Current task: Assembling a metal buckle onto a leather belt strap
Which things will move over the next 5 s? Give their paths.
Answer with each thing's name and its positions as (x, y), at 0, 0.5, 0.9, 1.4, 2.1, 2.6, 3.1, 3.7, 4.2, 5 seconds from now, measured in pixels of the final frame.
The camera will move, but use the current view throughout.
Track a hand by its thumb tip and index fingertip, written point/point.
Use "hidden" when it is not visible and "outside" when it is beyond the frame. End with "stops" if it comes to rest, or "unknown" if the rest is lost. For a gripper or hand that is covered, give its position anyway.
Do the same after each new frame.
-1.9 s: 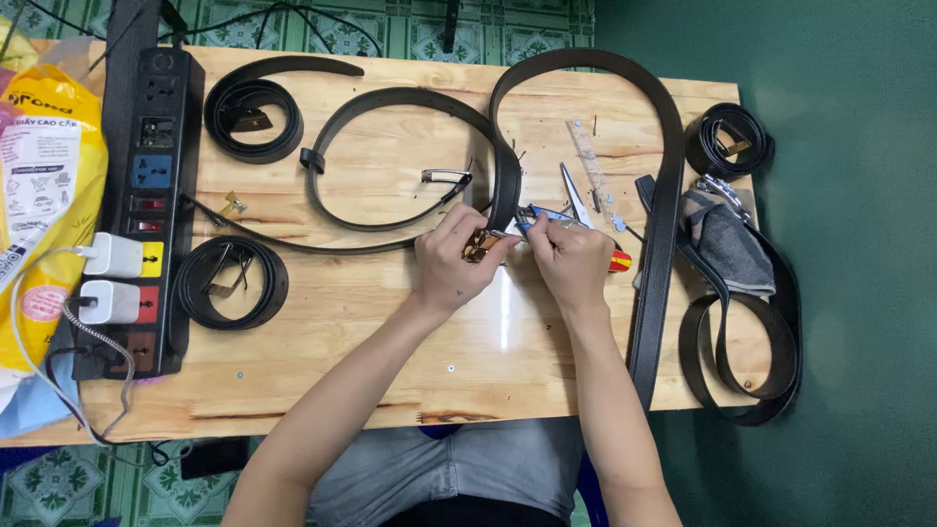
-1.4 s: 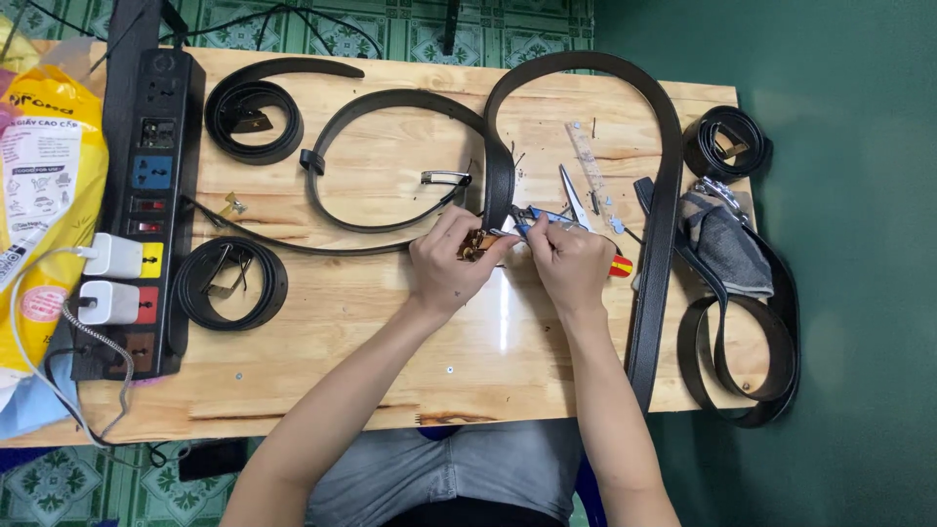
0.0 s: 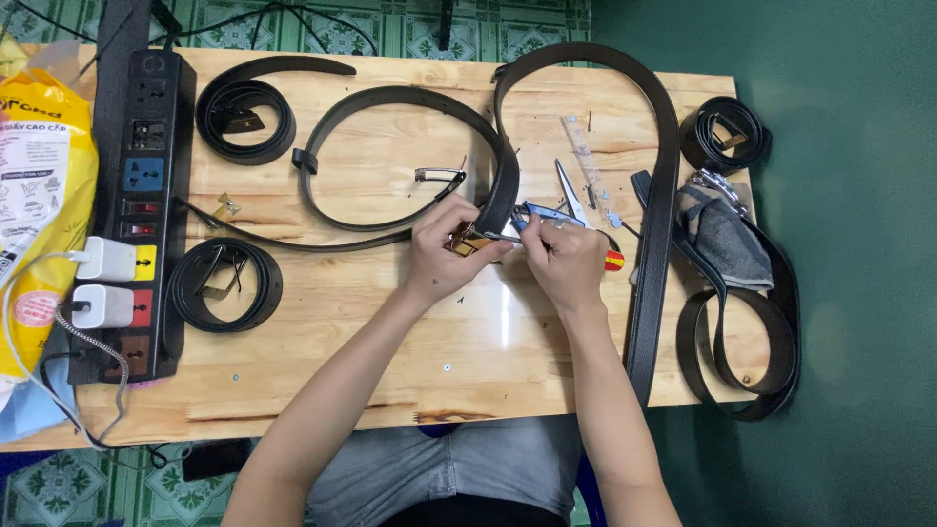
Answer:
left hand: (511, 237)/(486, 228) (501, 225)/(465, 231) (498, 226)/(467, 224) (504, 232)/(484, 226) (504, 230)/(474, 231) (504, 228)/(468, 235) (500, 225)/(466, 235) (502, 228)/(464, 223) (497, 230)/(465, 227) (481, 240)/(470, 234)
right hand: (530, 216)/(543, 256) (537, 216)/(540, 257) (549, 214)/(550, 254) (541, 218)/(549, 256) (536, 220)/(544, 254) (538, 216)/(543, 253) (539, 216)/(540, 251) (538, 215)/(541, 256) (537, 214)/(540, 256) (500, 236)/(525, 249)

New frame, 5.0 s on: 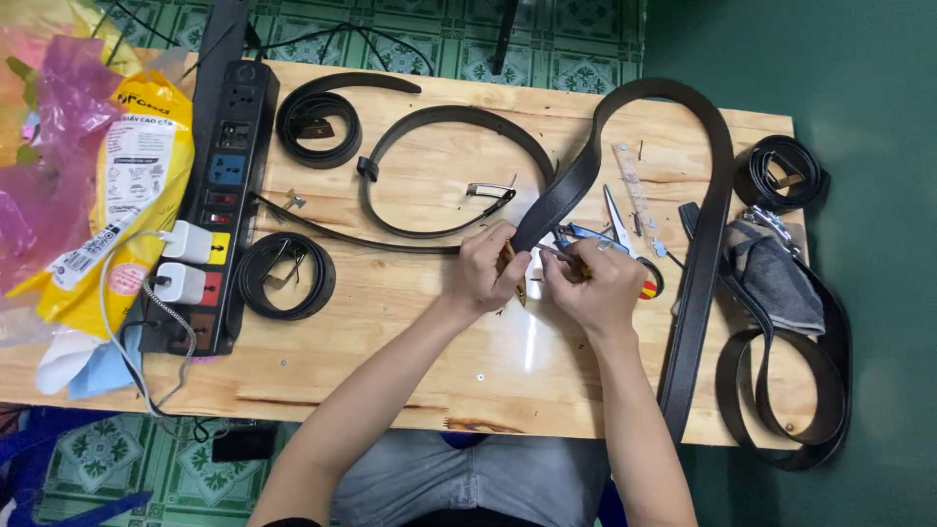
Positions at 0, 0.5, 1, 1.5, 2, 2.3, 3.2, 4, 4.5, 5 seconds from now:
black leather belt with gold buckle: (694, 100) (693, 98) (699, 97) (705, 98) (713, 111) (709, 107) (700, 96) stops
yellow and red screwdriver: (594, 269) (595, 268) (606, 277) (647, 256) (662, 263) stops
left hand: (530, 254)/(519, 247) (547, 262)/(530, 279) (557, 257)/(545, 253) (558, 262)/(550, 242) (561, 269)/(577, 273) (563, 274)/(572, 265) (549, 253)/(538, 228) (545, 258)/(550, 232) (544, 256)/(552, 230) (546, 253)/(547, 225)
right hand: (548, 252)/(571, 266) (552, 249)/(570, 269) (582, 236)/(583, 247) (627, 219)/(621, 201) (630, 226)/(627, 226) (627, 233)/(623, 232) (564, 249)/(544, 239) (569, 246)/(556, 245) (563, 247)/(559, 244) (577, 243)/(565, 241)

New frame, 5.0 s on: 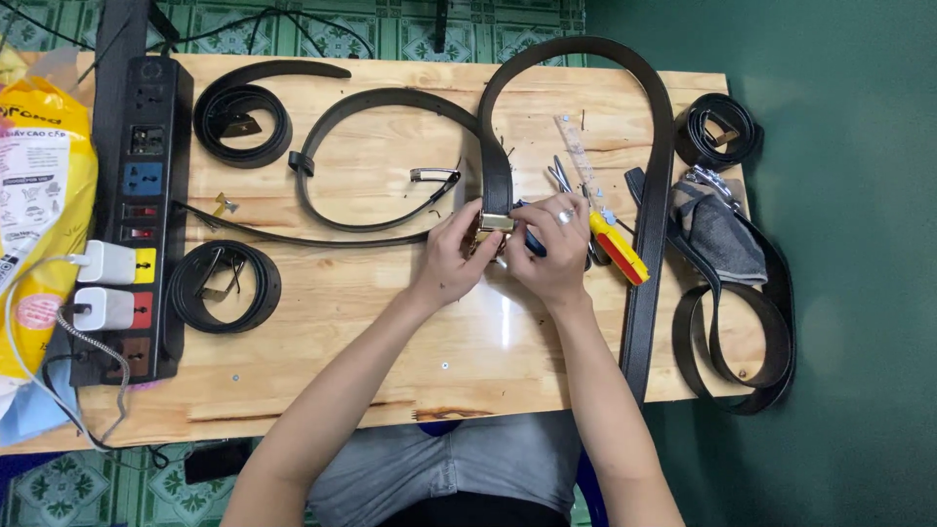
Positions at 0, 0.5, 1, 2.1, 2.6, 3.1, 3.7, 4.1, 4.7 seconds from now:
black leather belt with gold buckle: (627, 57) (625, 56) (625, 57) (627, 62) (637, 62) (658, 36) (720, 54) (729, 59) (681, 40)
left hand: (494, 233)/(492, 205) (497, 229)/(491, 205) (492, 225)/(491, 180) (493, 231)/(505, 214) (491, 245)/(528, 234) (461, 235)/(487, 193) (499, 236)/(483, 191) (505, 239)/(498, 199) (516, 249)/(499, 211)
right hand: (522, 221)/(509, 220) (501, 232)/(500, 206) (498, 218)/(502, 210) (514, 219)/(511, 190) (546, 214)/(598, 157) (530, 225)/(545, 183) (546, 215)/(578, 171) (557, 207)/(566, 178) (530, 201)/(531, 180)

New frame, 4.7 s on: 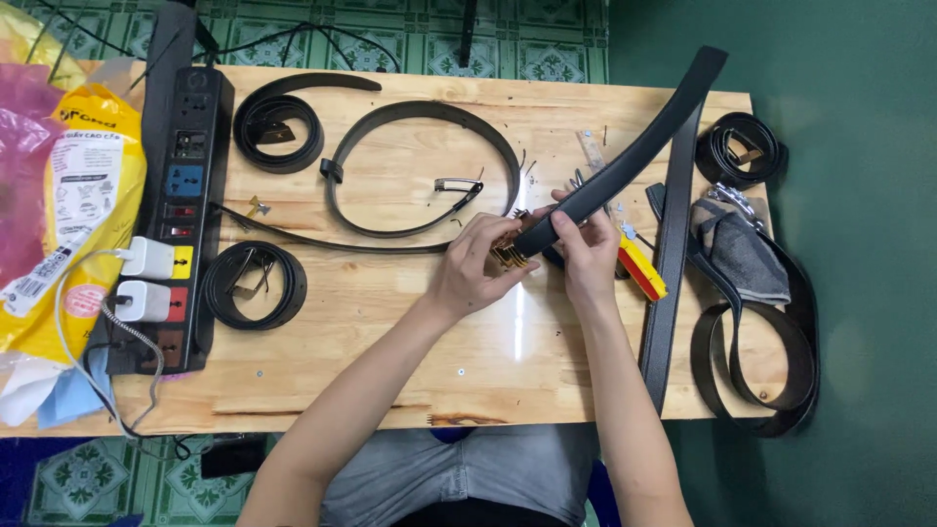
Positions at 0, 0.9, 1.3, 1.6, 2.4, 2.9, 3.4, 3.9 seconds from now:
black leather belt with gold buckle: (707, 62) (661, 65) (636, 68) (612, 87) (676, 74) (684, 77) (681, 78) (671, 81)
left hand: (537, 258)/(522, 221) (528, 258)/(521, 228) (528, 266)/(529, 240) (537, 286)/(529, 261) (532, 245)/(522, 221) (532, 252)/(523, 218) (539, 249)/(524, 218) (520, 232)/(513, 209)
right hand: (552, 213)/(554, 192) (553, 220)/(546, 217) (541, 226)/(535, 224) (534, 246)/(520, 234) (529, 234)/(549, 211) (552, 217)/(555, 211) (553, 215)/(552, 206) (521, 223)/(525, 210)

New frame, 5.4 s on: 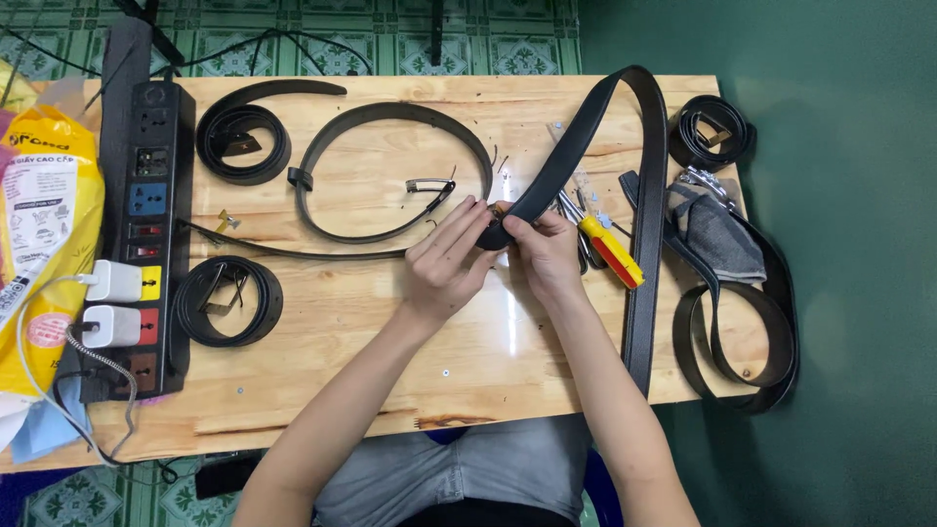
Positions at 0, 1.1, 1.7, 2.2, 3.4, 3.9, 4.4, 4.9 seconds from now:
black leather belt with gold buckle: (635, 75) (610, 95) (629, 86) (630, 89) (621, 104) (624, 107) (625, 112) (634, 117)
left hand: (505, 242)/(494, 215) (495, 276)/(492, 239) (503, 237)/(487, 209) (500, 234)/(488, 215) (502, 267)/(494, 241) (497, 248)/(487, 216) (494, 250)/(488, 220) (503, 243)/(490, 212)
right hand: (502, 220)/(507, 202) (519, 229)/(504, 201) (477, 240)/(497, 194) (516, 208)/(520, 200) (539, 217)/(489, 211) (508, 220)/(510, 185) (524, 216)/(503, 176) (495, 224)/(511, 181)

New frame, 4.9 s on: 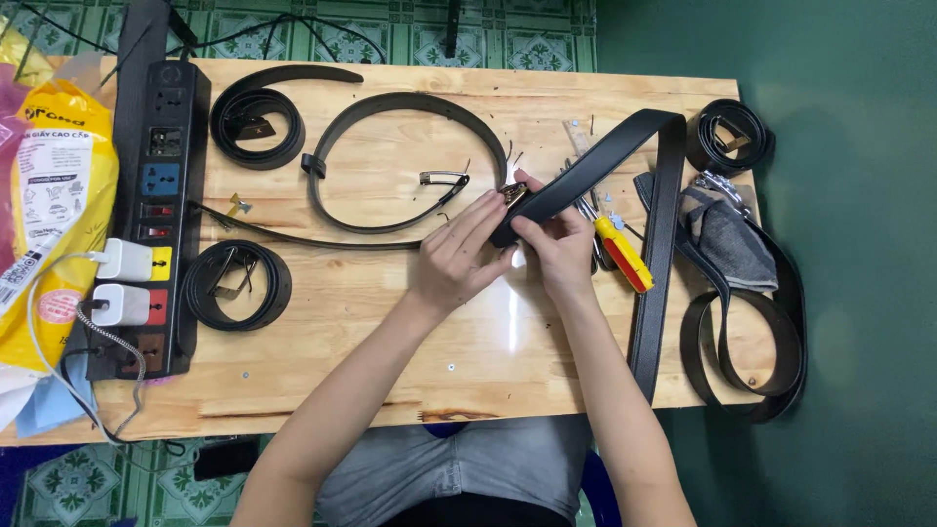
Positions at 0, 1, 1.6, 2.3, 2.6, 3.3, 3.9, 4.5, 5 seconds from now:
black leather belt with gold buckle: (660, 119) (650, 120) (650, 120) (648, 121) (648, 122) (680, 133) (661, 128) (657, 140) (640, 135)
right hand: (511, 221)/(529, 178) (547, 199)/(531, 183) (547, 192)/(527, 202) (548, 190)/(526, 203) (547, 193)/(529, 206) (553, 196)/(552, 187) (553, 198)/(536, 179) (526, 216)/(522, 201) (547, 204)/(532, 200)

